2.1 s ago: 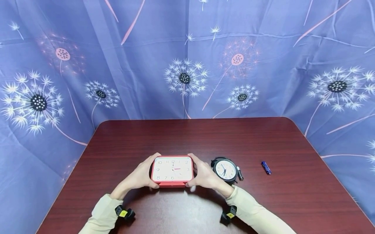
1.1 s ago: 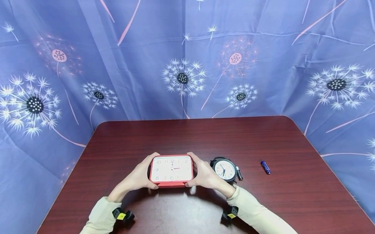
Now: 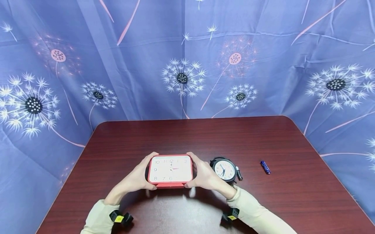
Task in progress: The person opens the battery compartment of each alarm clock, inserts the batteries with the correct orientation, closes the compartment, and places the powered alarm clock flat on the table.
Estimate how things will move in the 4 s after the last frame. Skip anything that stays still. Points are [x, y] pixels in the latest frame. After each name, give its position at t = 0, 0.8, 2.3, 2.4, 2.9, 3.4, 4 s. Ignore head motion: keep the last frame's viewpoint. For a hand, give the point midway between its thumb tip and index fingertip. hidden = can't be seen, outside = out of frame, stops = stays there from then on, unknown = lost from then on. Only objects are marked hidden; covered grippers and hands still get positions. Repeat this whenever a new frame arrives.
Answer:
left hand: [160, 170] [160, 170] [161, 168] [161, 169] [161, 168] [160, 165] [160, 163]

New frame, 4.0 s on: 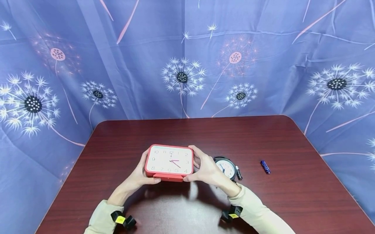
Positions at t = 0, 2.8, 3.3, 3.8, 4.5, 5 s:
right hand: [187, 162] [182, 170] [182, 171] [183, 170] [181, 171] [179, 172]

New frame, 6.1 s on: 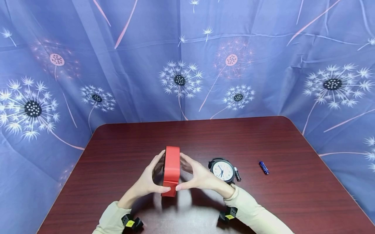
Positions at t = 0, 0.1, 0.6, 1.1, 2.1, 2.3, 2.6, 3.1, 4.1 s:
left hand: [170, 168] [170, 168] [172, 169] [173, 170] [175, 171] [175, 171] [171, 173] [161, 171] [157, 169]

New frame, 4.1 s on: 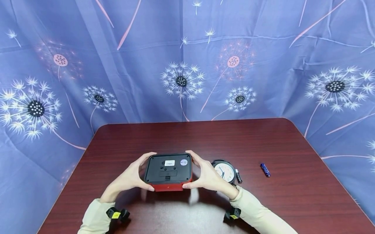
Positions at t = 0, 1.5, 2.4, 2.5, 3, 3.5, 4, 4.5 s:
left hand: [158, 170] [161, 174] [163, 175] stops
right hand: [185, 168] [187, 173] [189, 174] [189, 174] [189, 175] [189, 176] [189, 175] [186, 171]

